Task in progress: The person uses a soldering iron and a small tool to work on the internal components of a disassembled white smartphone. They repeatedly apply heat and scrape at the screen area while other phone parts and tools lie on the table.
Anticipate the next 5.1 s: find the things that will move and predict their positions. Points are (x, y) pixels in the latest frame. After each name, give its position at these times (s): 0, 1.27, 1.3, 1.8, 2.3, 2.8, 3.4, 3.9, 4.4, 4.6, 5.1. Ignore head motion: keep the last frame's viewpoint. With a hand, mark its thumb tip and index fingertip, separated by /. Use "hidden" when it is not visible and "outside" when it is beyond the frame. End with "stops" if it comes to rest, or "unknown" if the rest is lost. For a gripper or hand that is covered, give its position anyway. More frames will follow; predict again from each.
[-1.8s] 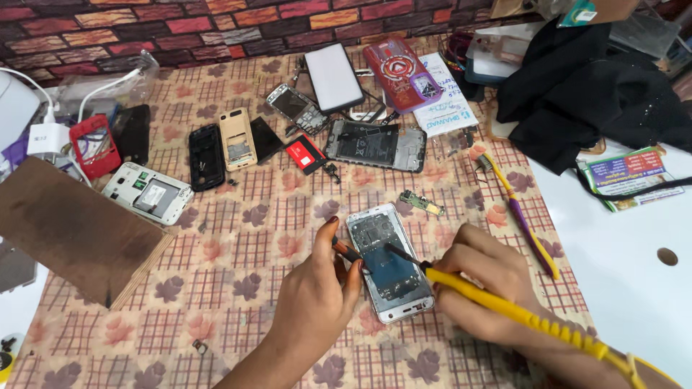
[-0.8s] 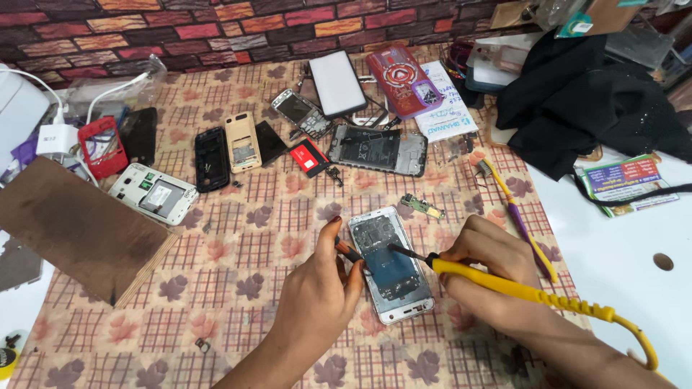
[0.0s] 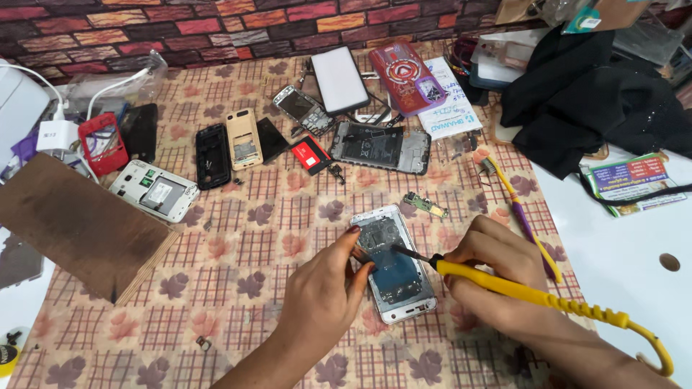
yellow soldering iron: (503, 286) (516, 260) (516, 260) (504, 287) (512, 246) (512, 247) (511, 253) (509, 238) (505, 257) (506, 257) (500, 268)
left hand: (369, 267)/(352, 230) (377, 270)/(365, 232) (377, 270)/(365, 232) (373, 269)/(362, 234) (370, 269)/(352, 226) (373, 266)/(354, 225) (369, 262)/(352, 229) (369, 260)/(352, 222) (367, 260)/(350, 225) (367, 263)/(353, 229) (358, 257)/(338, 217)
right hand: (450, 304)/(465, 280) (468, 266)/(474, 258) (468, 267)/(475, 259) (444, 307)/(468, 282) (466, 251)/(471, 245) (468, 252)/(471, 243) (465, 256)/(470, 248) (469, 246)/(465, 239) (457, 263)/(463, 253) (462, 262)/(464, 253) (457, 271)/(454, 257)

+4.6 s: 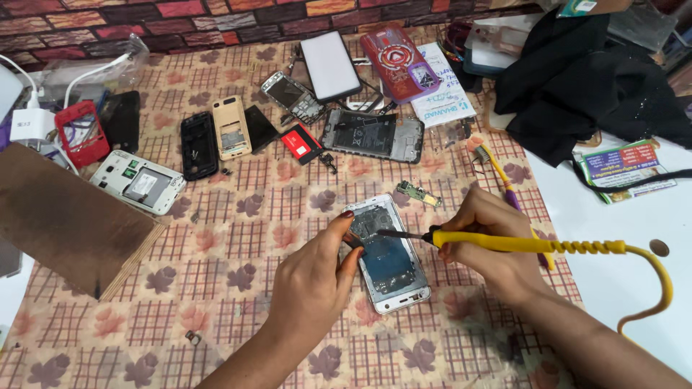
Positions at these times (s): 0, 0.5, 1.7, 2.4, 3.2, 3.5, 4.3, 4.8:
yellow soldering iron: (497, 243) (491, 254) (489, 247) (474, 278) (460, 291) (463, 291) (451, 304) (479, 269)
small orange and black screwdriver: (353, 239) (342, 234) (346, 236) (343, 243) (347, 244) (346, 242) (345, 242) (332, 234)
left hand: (358, 251)/(344, 218) (349, 246)/(328, 206) (353, 247)/(336, 211) (354, 258)/(325, 215) (356, 256)/(333, 215) (357, 257)/(334, 213) (355, 256)/(330, 211) (346, 250)/(313, 206)
right hand: (453, 249)/(455, 240) (448, 258)/(446, 245) (443, 252)/(444, 245) (422, 278)/(427, 267) (418, 277)/(411, 261) (421, 279)/(417, 264) (415, 286)/(405, 268) (425, 268)/(422, 253)

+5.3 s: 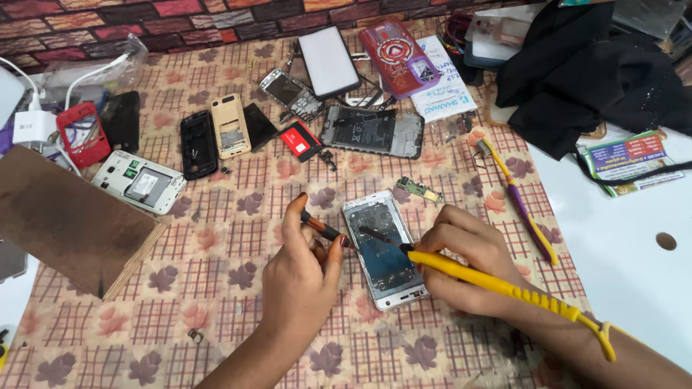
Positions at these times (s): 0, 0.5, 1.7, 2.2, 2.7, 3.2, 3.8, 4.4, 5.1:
yellow soldering iron: (474, 278) (468, 279) (440, 305) (451, 265) (439, 289) (443, 267) (443, 269) (452, 255) (433, 294)
small orange and black screwdriver: (322, 228) (322, 226) (324, 227) (322, 226) (320, 225) (320, 225) (316, 223) (305, 220) (309, 221)
left hand: (338, 244)/(296, 200) (338, 243)/(296, 198) (338, 242)/(303, 199) (337, 239)/(298, 194) (337, 238)/(298, 194) (337, 238)/(298, 195) (334, 237)/(292, 194) (318, 231)/(277, 196) (324, 232)/(279, 193)
right hand: (424, 267)/(422, 255) (406, 270)/(429, 268) (407, 289)/(405, 272) (411, 260)/(404, 244) (403, 279)/(394, 259) (408, 265)/(398, 246) (407, 266)/(400, 246) (406, 251)/(409, 238) (404, 278)/(396, 262)

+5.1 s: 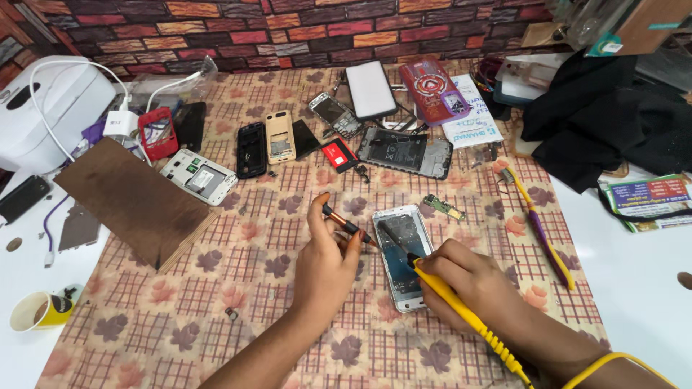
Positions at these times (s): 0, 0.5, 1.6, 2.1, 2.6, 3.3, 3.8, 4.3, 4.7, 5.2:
yellow soldering iron: (456, 304) (491, 261) (477, 277) (487, 272) (480, 279) (502, 262) (486, 274) (491, 276) (488, 279) (500, 259)
right hand: (429, 286)/(423, 270) (449, 250)/(454, 243) (436, 268)/(434, 257) (448, 267)/(448, 257) (446, 273)/(444, 258) (456, 250)/(465, 250) (450, 269)/(448, 258) (452, 267)/(453, 258) (450, 273)/(454, 260) (456, 256)/(459, 249)

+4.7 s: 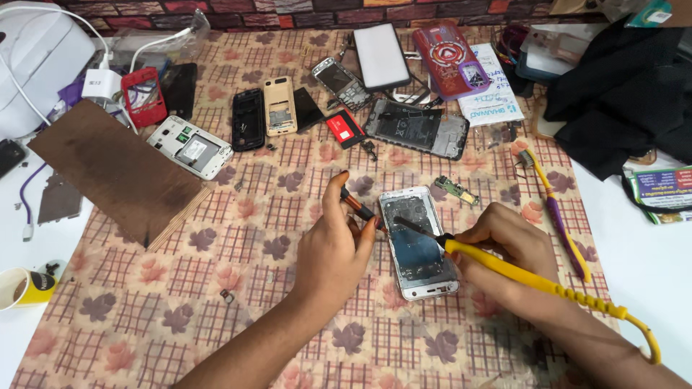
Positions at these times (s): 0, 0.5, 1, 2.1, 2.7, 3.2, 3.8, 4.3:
yellow soldering iron: (506, 268) (519, 247) (514, 255) (517, 258) (523, 243) (529, 241) (522, 259) (521, 263)
right hand: (464, 260)/(468, 247) (471, 242)/(474, 235) (466, 246)/(471, 241) (470, 252)/(472, 243) (477, 240)/(481, 237) (481, 236)/(489, 232) (473, 251)/(479, 247) (473, 255)/(474, 246)

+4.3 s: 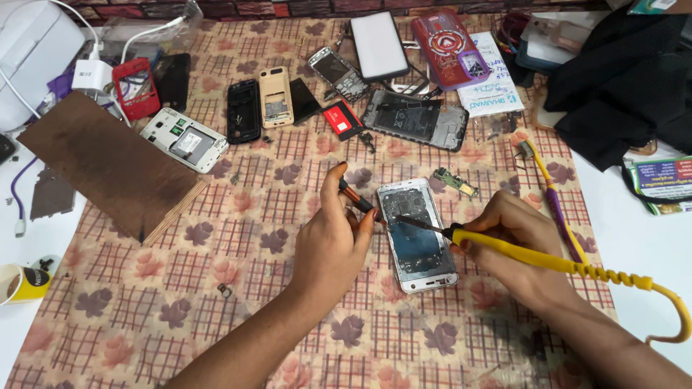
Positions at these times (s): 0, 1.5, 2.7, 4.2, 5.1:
yellow soldering iron: (519, 253) (522, 234) (499, 245) (500, 251) (511, 255)
right hand: (471, 246)/(472, 237) (472, 224)/(478, 210) (457, 239)/(467, 226) (465, 250)/(467, 235) (466, 240)/(472, 227)

